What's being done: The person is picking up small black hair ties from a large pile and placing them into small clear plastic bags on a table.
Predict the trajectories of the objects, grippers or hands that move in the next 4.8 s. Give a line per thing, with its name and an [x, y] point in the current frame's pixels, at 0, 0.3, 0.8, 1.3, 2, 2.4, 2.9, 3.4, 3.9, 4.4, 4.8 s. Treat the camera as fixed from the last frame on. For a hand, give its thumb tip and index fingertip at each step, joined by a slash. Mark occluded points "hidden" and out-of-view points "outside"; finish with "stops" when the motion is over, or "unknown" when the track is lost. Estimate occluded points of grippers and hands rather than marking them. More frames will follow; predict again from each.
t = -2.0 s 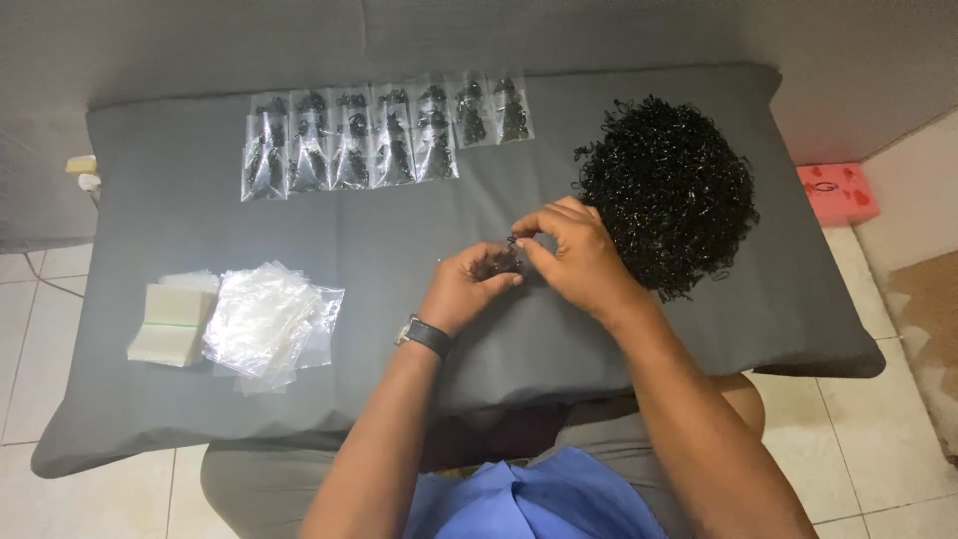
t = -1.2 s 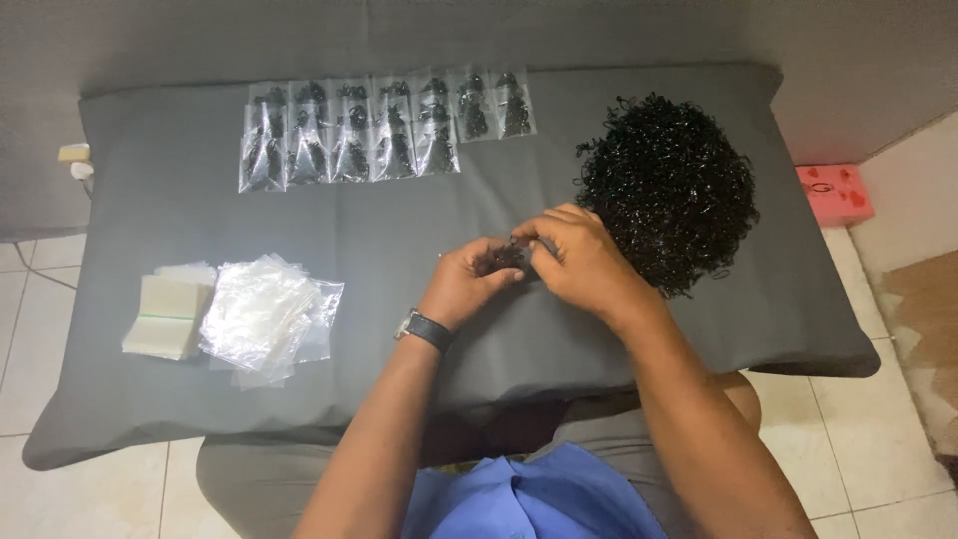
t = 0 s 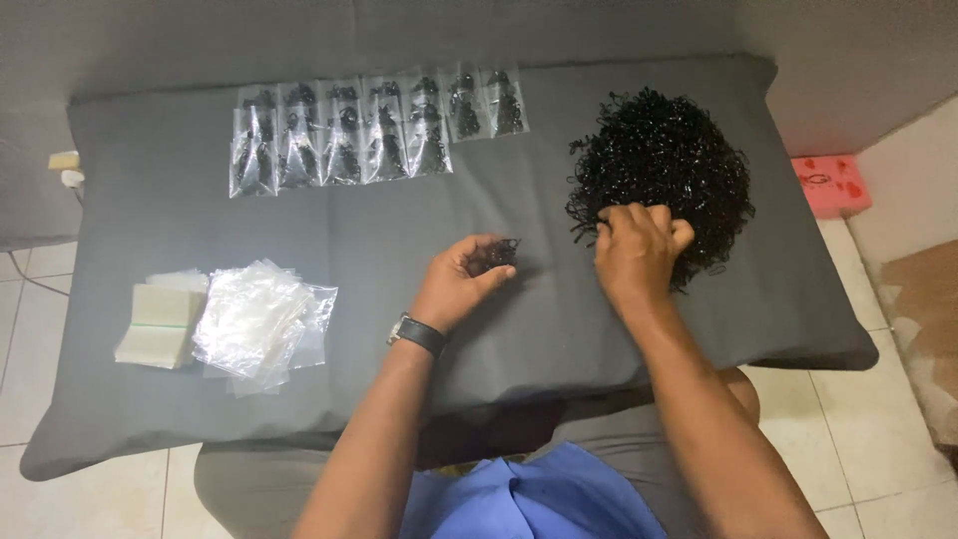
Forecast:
small clear plastic bag: [497, 255] [500, 257] [500, 258] [498, 255] [487, 245] [487, 248] [472, 161] [469, 145] stops
pinch of black hair ties: hidden [565, 211] [511, 231] hidden hidden hidden hidden hidden hidden hidden hidden
left hand: [515, 272]/[505, 242] [515, 275]/[508, 244] [513, 275]/[509, 245] [514, 274]/[507, 243] [503, 257]/[493, 237] [498, 260]/[489, 228] [483, 153]/[472, 148] [527, 198]/[513, 170] [533, 202]/[519, 163] [533, 226]/[506, 179] [518, 265]/[504, 211]
right hand: [605, 231]/[604, 219] [560, 217]/[563, 205] [517, 230]/[510, 221] [524, 221]/[515, 208] [550, 268]/[572, 244] [552, 268]/[568, 247] [549, 269]/[555, 247] stops

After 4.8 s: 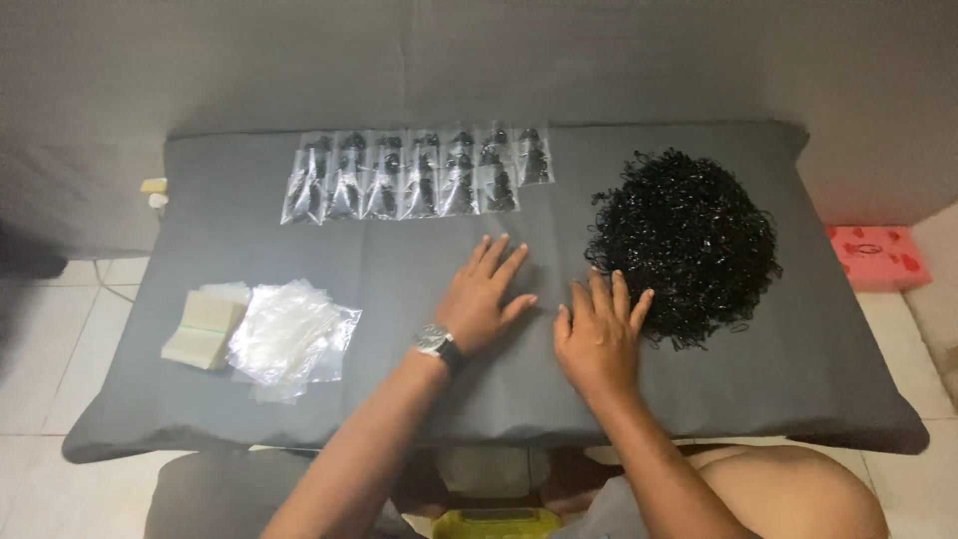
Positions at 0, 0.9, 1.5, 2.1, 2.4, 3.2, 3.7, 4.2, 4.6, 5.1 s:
small clear plastic bag: hidden hidden hidden [522, 309] [545, 333] [540, 320] [537, 305] [553, 303] [545, 298] [528, 274]
left hand: [535, 298]/[524, 246] [289, 333]/[287, 323] [234, 307]/[234, 300] [510, 291]/[513, 295] [552, 324]/[533, 284] [537, 316]/[530, 309] [538, 323]/[529, 268] [559, 330]/[521, 250] [550, 316]/[551, 266] [536, 283]/[526, 242]
right hand: [566, 312]/[575, 288] [567, 313]/[574, 290] [564, 312]/[566, 289] [543, 318]/[544, 303] [553, 318]/[542, 308] [558, 314]/[555, 309] [548, 314]/[532, 302] [570, 310]/[549, 298] [557, 303]/[554, 278] [646, 286]/[649, 279]

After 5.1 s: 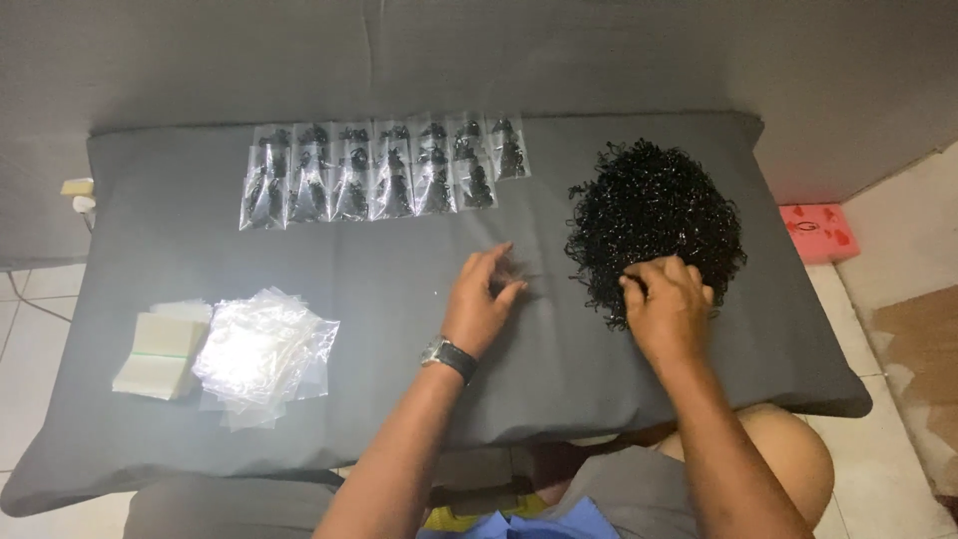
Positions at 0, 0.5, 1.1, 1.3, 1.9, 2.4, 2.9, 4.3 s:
right hand: [627, 283]/[629, 275] [558, 243]/[553, 234] [549, 243]/[543, 234] [545, 259]/[537, 247] [635, 257]/[640, 246] [641, 246]/[645, 238] [546, 256]/[542, 248] [557, 245]/[553, 234]

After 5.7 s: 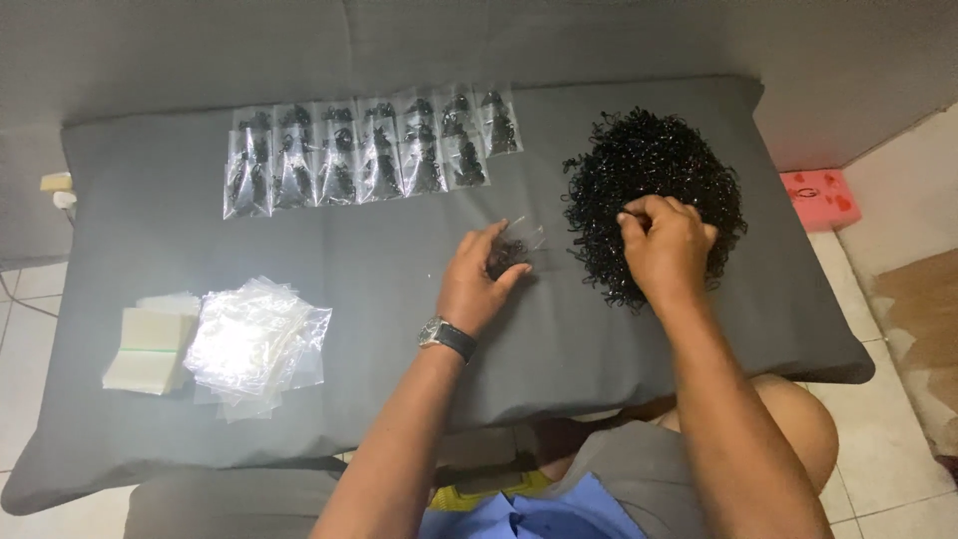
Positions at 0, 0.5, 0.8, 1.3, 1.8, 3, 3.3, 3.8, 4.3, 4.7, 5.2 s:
pinch of black hair ties: [635, 219] [534, 227] [532, 232] hidden hidden hidden hidden hidden hidden hidden hidden
pinch of black hair ties: hidden hidden hidden hidden hidden hidden hidden [662, 250] [574, 226] [544, 229] [536, 238]
right hand: [624, 221]/[628, 214] [545, 237]/[543, 228] [548, 235]/[541, 229] [540, 227]/[535, 216] [609, 207]/[613, 183] [666, 273]/[661, 242] [674, 276]/[670, 244] [664, 254]/[659, 243] [587, 238]/[581, 223] [556, 231]/[545, 226] [554, 224]/[540, 218]

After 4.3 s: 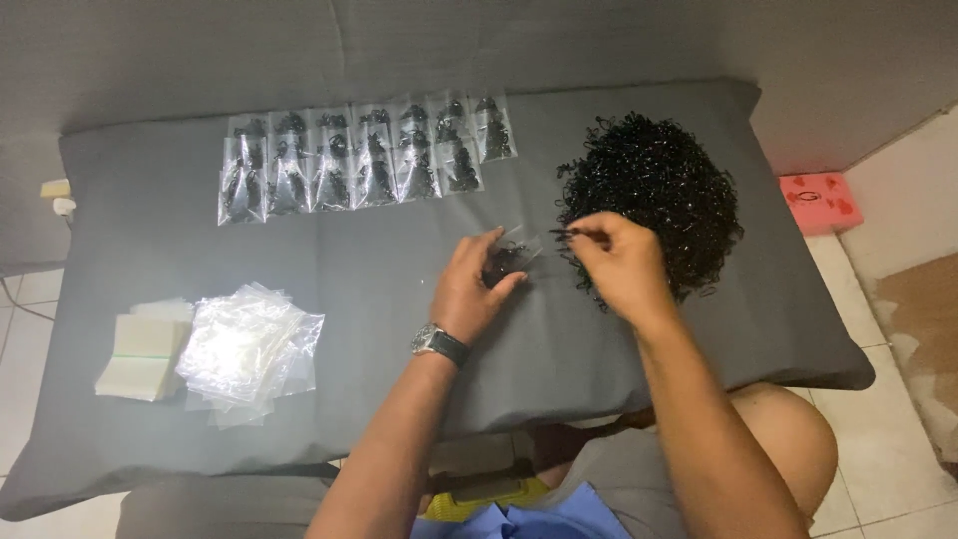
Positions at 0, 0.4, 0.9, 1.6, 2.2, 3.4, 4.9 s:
small clear plastic bag: [509, 258] [516, 258] [512, 253] [510, 273] stops
pinch of black hair ties: [564, 232] [535, 235] [527, 243] hidden hidden hidden hidden
left hand: [521, 277]/[501, 230] [521, 281]/[505, 233] [519, 278]/[501, 229] [524, 290]/[510, 251] [510, 275]/[506, 267] [527, 295]/[522, 263] [522, 297]/[518, 260]
right hand: [577, 243]/[571, 229] [546, 236]/[536, 231] [544, 230]/[531, 224] [553, 251]/[535, 230] [589, 272]/[586, 251] [548, 255]/[531, 242] [545, 257]/[545, 255]

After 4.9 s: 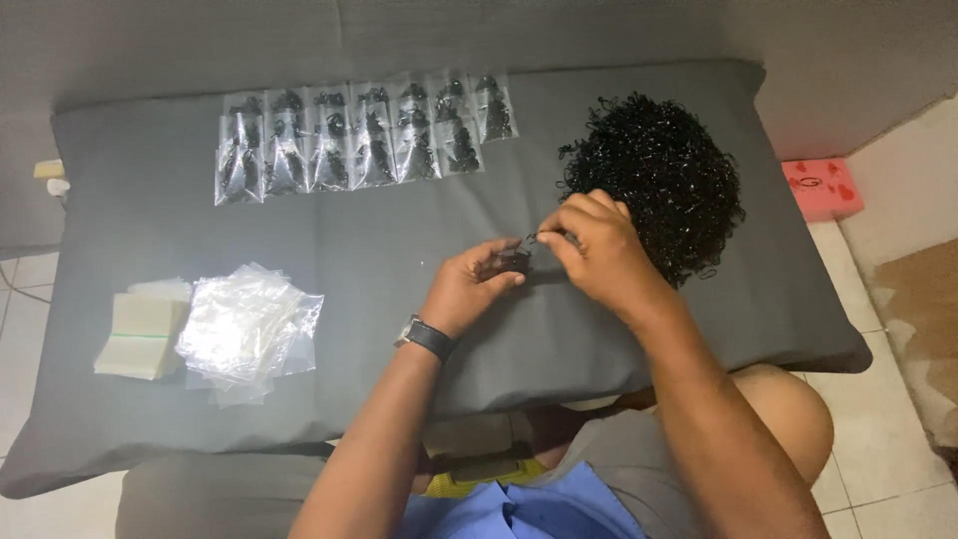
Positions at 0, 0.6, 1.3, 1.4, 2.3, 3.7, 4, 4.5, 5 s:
small clear plastic bag: [510, 262] [509, 260] [499, 257] [500, 260] [506, 138] stops
left hand: [521, 278]/[517, 241] [522, 275]/[513, 236] [514, 258]/[503, 239] [510, 252]/[506, 243] [494, 134]/[489, 131] [653, 317]/[673, 291] [615, 337]/[619, 317] [446, 250]/[403, 205] [441, 239]/[406, 195]
right hand: [544, 237]/[544, 234] [545, 244]/[521, 238] [546, 269]/[560, 245] [548, 270]/[561, 244] [552, 266]/[563, 243] stops

